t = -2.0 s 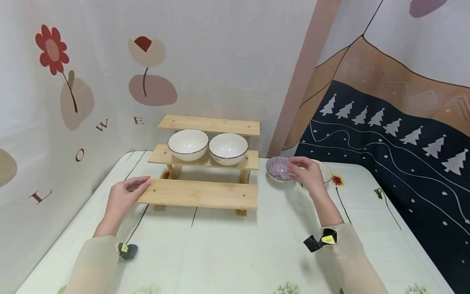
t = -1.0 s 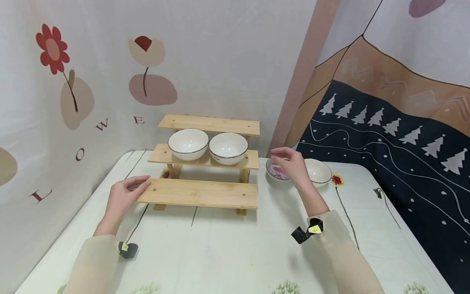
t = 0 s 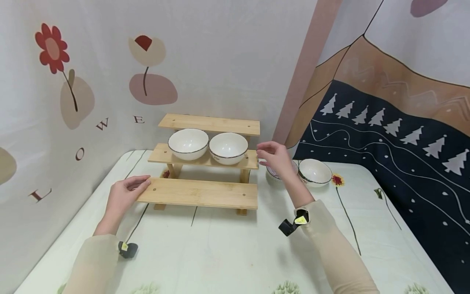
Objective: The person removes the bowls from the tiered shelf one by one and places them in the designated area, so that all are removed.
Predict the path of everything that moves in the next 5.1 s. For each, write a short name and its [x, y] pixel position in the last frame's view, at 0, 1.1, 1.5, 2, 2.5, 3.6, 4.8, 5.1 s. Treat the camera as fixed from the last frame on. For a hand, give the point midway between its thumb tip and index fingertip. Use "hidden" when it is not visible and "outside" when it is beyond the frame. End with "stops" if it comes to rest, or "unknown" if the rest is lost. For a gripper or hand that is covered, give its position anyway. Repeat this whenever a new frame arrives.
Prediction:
white bowl with dark rim: [228, 148] [228, 148] [228, 148] [228, 148] [228, 148] [228, 148] [240, 149] [244, 149]
right hand: [252, 149] [241, 145] [239, 144] [238, 144] [238, 144] [239, 145] [251, 146] [254, 146]

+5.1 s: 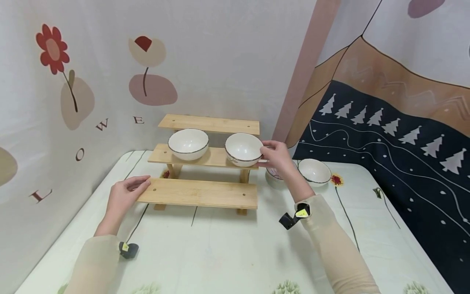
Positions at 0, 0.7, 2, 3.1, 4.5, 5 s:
white bowl with dark rim: [244, 149] [255, 148] [273, 152] [279, 163] [281, 179] [282, 184]
right hand: [254, 146] [266, 145] [284, 150] [289, 161] [292, 175] [293, 179]

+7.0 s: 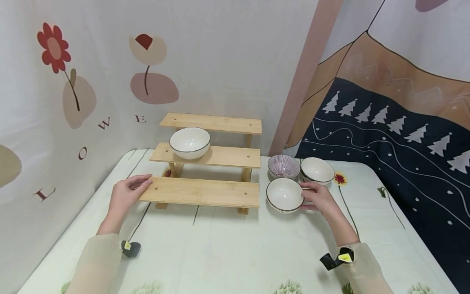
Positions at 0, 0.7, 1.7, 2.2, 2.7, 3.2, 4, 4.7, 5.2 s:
right hand: [295, 190] [295, 191] [296, 192] [295, 190] [295, 184] [294, 176] [290, 166] [280, 158] [265, 151]

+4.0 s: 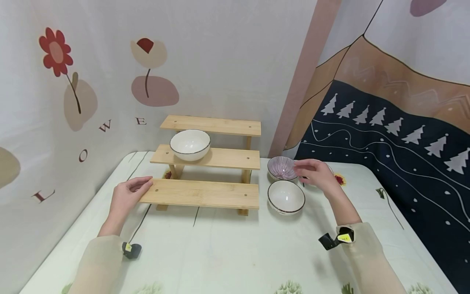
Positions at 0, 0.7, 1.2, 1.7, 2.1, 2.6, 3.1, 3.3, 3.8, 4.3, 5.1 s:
right hand: [289, 167] [279, 159] [264, 153] [243, 149] [226, 147] [209, 145] [200, 143] stops

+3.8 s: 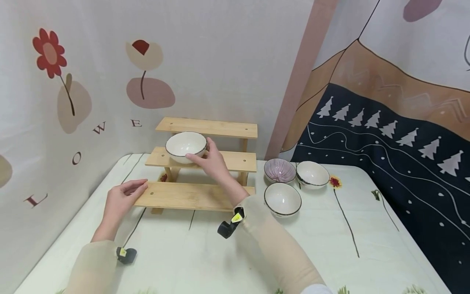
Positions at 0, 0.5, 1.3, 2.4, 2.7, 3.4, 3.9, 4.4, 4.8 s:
white bowl with dark rim: [186, 147] [185, 147] [187, 147] [199, 150] [206, 150] [227, 155] [242, 157] [261, 159] [273, 161]
right hand: [191, 145] [190, 145] [194, 146] [209, 147] [215, 149] [236, 153] [252, 155] [270, 157] [283, 159]

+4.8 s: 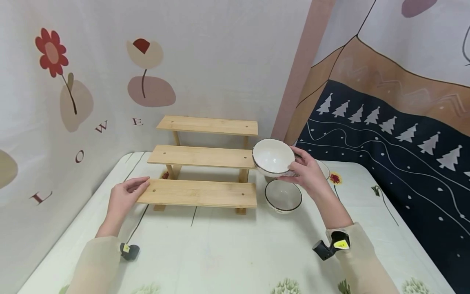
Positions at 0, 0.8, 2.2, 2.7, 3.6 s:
white bowl with dark rim: [273, 158] [301, 173] [323, 192] [322, 194] [322, 199]
right hand: [283, 156] [310, 170] [333, 191] [331, 194] [329, 197]

